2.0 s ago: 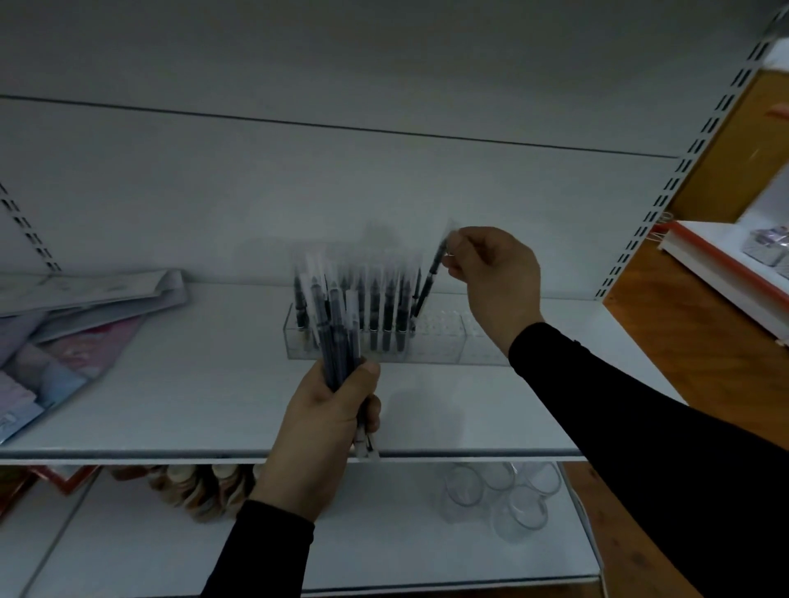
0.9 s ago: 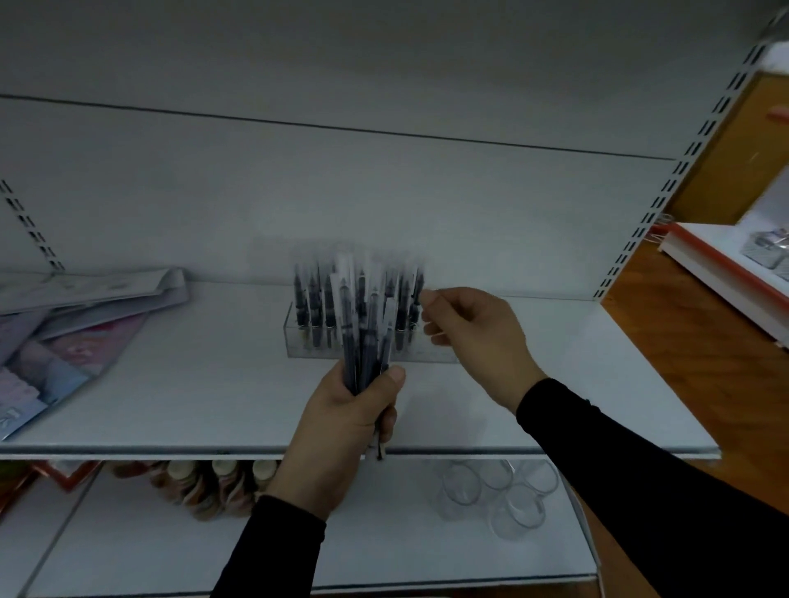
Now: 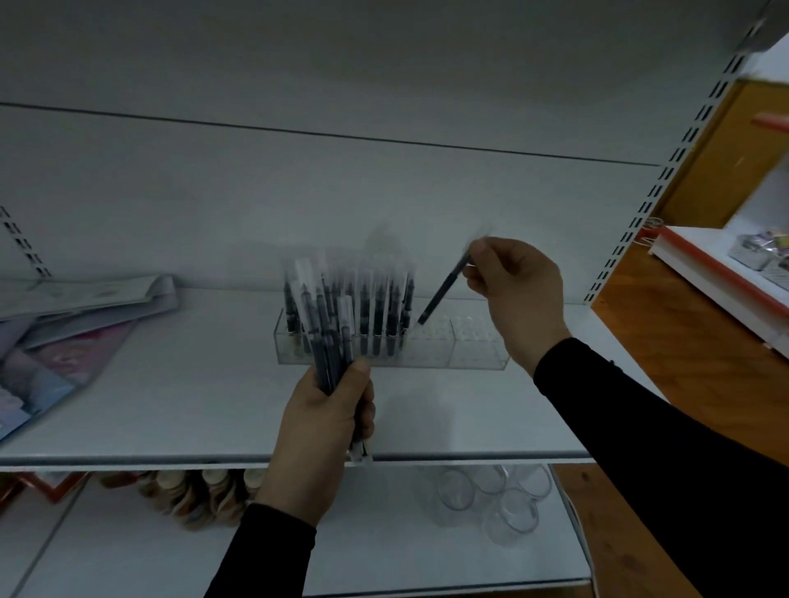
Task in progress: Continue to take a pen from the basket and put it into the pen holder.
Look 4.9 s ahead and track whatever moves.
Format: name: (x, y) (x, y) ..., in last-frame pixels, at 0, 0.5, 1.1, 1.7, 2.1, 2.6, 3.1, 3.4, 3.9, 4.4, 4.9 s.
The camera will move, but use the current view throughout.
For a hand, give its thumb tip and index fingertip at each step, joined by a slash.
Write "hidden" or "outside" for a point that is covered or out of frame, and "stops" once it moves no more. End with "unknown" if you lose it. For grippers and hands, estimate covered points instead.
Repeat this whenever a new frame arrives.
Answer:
bunch of black pens: (329, 348) (320, 346) (319, 346) (328, 347) (374, 356) (397, 357) (355, 350) (345, 347) (336, 345) (335, 347) (356, 352)
black pen with clear cap: (449, 281) (420, 282) (412, 294) (406, 312) hidden hidden hidden hidden hidden hidden hidden
black pen with clear cap: hidden hidden hidden hidden hidden (427, 352) (466, 280) (440, 272) (422, 290) (420, 298) (419, 305)
left hand: (362, 360)/(361, 387) (355, 359)/(351, 382) (348, 359)/(346, 382) (358, 361)/(357, 388) (398, 377)/(398, 398) (423, 376)/(428, 393) (387, 365)/(396, 378) (375, 361)/(384, 373) (366, 358)/(374, 371) (364, 359)/(373, 373) (386, 369)/(389, 382)
right hand: (479, 245)/(471, 249) (437, 250)/(432, 250) (423, 266)/(420, 266) (416, 292)/(415, 293) (408, 323)/(401, 346) (433, 323)/(424, 337) (493, 246)/(486, 248) (453, 244)/(452, 240) (427, 259)/(426, 258) (426, 268)/(423, 269) (442, 275)/(439, 290)

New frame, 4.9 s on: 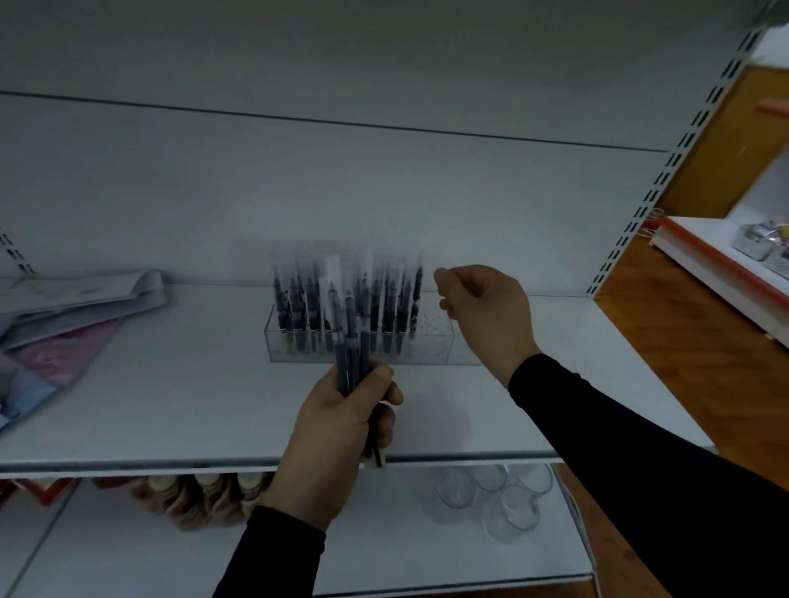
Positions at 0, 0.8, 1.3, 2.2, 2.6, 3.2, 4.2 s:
bunch of black pens: (351, 350) (384, 360) (342, 351) (340, 351) (381, 362) (389, 365) (333, 353)
black pen with clear cap: hidden (482, 272) (446, 268) (417, 303) (419, 306) hidden hidden
black pen with clear cap: hidden hidden hidden hidden hidden (431, 359) (431, 290)
left hand: (383, 367)/(386, 381) (413, 379)/(414, 397) (379, 366)/(378, 380) (373, 365)/(373, 377) (415, 384)/(420, 393) (427, 386)/(443, 385) (372, 369)/(377, 379)
right hand: (442, 268)/(438, 284) (511, 241)/(502, 253) (465, 242)/(461, 244) (429, 279)/(425, 286) (424, 299)/(419, 315) (447, 305)/(436, 311) (446, 257)/(445, 256)

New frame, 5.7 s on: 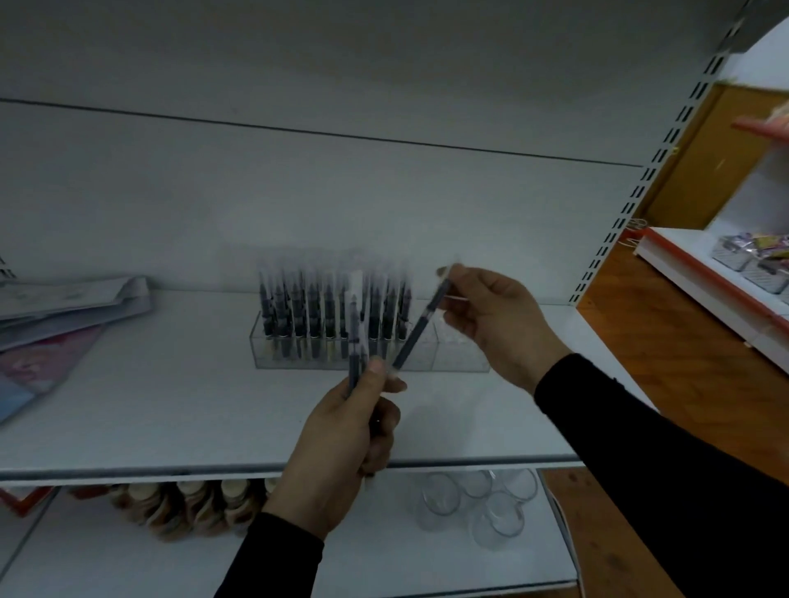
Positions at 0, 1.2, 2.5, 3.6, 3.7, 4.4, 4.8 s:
bunch of black pens: (357, 358) (336, 344) (357, 351) (333, 349) stops
black pen with clear cap: (425, 317) (416, 295) (414, 306) hidden hidden hidden hidden
black pen with clear cap: hidden hidden hidden (441, 278) (436, 281) (420, 293) (417, 305)
left hand: (377, 361)/(403, 388) (351, 353)/(374, 365) (371, 361)/(391, 358) (352, 357)/(372, 366) stops
right hand: (452, 267)/(435, 276) (426, 258)/(425, 258) (440, 285)/(428, 310) (470, 238)/(461, 236) (461, 241)/(453, 236) (433, 263)/(427, 261) (432, 279)/(428, 275)

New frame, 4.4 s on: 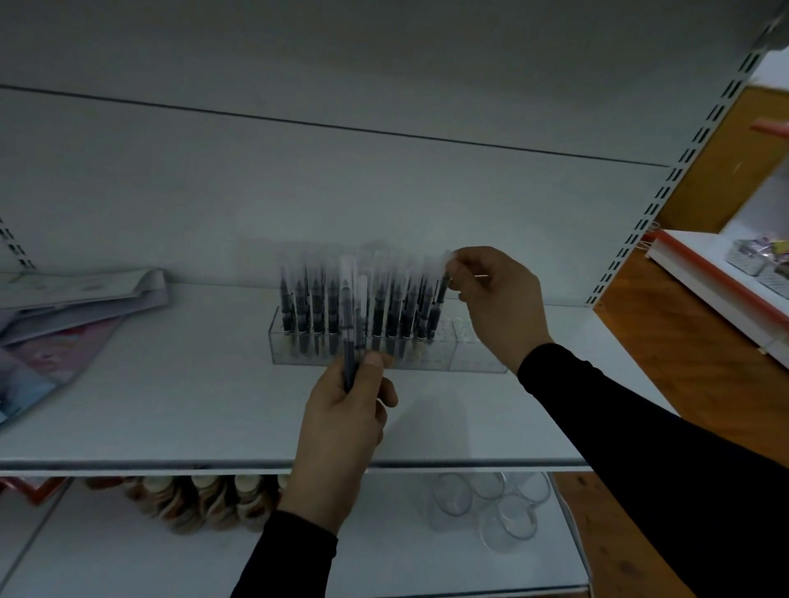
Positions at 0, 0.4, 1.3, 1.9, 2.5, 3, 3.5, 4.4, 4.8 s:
black pen with clear cap: hidden hidden (432, 346) (466, 280) (442, 306) (440, 309) (440, 311) stops
black pen with clear cap: hidden hidden (393, 329) (339, 320) (336, 323) (337, 324) (354, 325) (358, 326) (394, 335)
left hand: (371, 355)/(387, 369) (374, 357)/(392, 368) (404, 350)/(432, 366) (364, 350)/(380, 361) (366, 347)/(384, 339) (365, 346)/(384, 341) (379, 353)/(395, 350) (382, 353)/(399, 354) (409, 365)/(427, 368)
right hand: (456, 261)/(450, 259) (454, 277)/(450, 273) (457, 298)/(446, 306) (490, 251)/(487, 248) (457, 284)/(454, 281) (451, 291)/(448, 289) (455, 294)/(450, 294) (456, 297)/(450, 297) (467, 279)/(461, 295)

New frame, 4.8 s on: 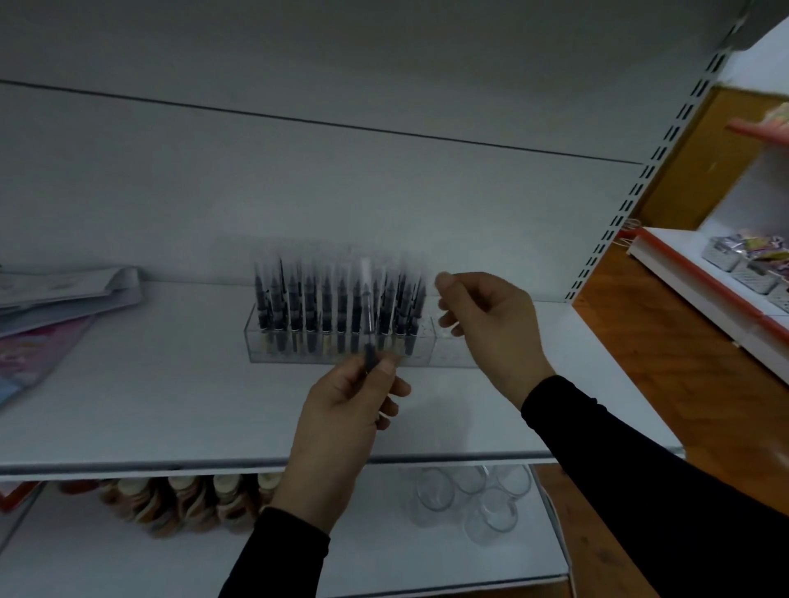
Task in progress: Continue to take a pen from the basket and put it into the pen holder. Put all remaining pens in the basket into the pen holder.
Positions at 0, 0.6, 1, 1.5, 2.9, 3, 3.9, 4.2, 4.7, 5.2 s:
black pen with clear cap: (369, 330) (449, 317) (470, 275) (443, 274) (434, 312) stops
left hand: (385, 360)/(404, 363) (407, 404)/(393, 378) (370, 407)/(329, 406) (366, 417)/(327, 401) (347, 447)/(328, 400) (346, 489)/(329, 436) outside outside outside outside
right hand: (443, 274)/(438, 290) (478, 267)/(463, 274) (504, 235)/(490, 246) (464, 238)/(453, 247) (478, 426)/(471, 378) (475, 481)/(468, 424) outside outside outside outside

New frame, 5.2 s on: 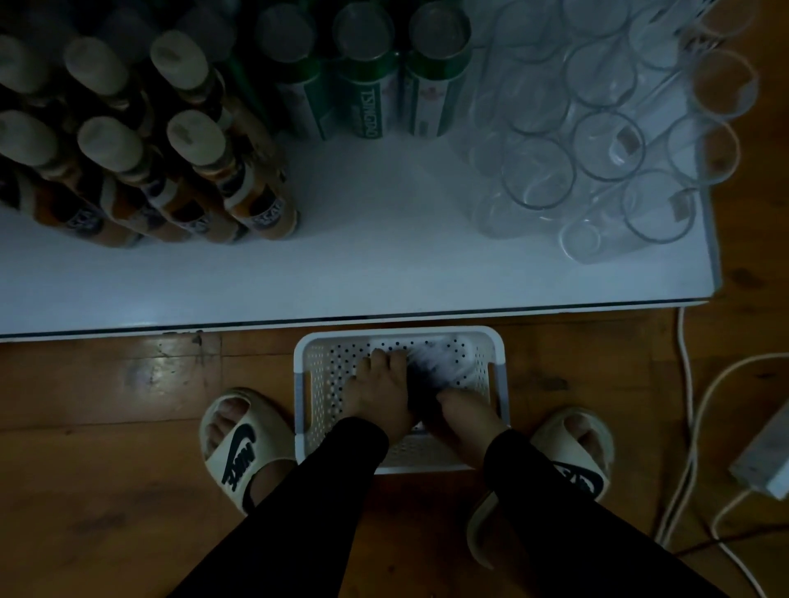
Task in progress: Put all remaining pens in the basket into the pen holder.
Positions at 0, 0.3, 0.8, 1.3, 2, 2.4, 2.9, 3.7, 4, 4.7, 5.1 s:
bunch of black pens: (425, 385) (409, 375) (406, 381) (405, 380) (405, 375) (429, 373) hidden hidden hidden hidden hidden
left hand: (422, 405)/(396, 353) (385, 394)/(387, 346) (390, 400)/(385, 350) (389, 408)/(380, 358) (386, 396)/(378, 362) (412, 422)/(398, 381) unknown
right hand: (429, 406)/(426, 407) (431, 411)/(432, 421) (432, 392)/(429, 387) (425, 395)/(423, 389) (416, 388)/(404, 384) (458, 385)/(446, 383) unknown

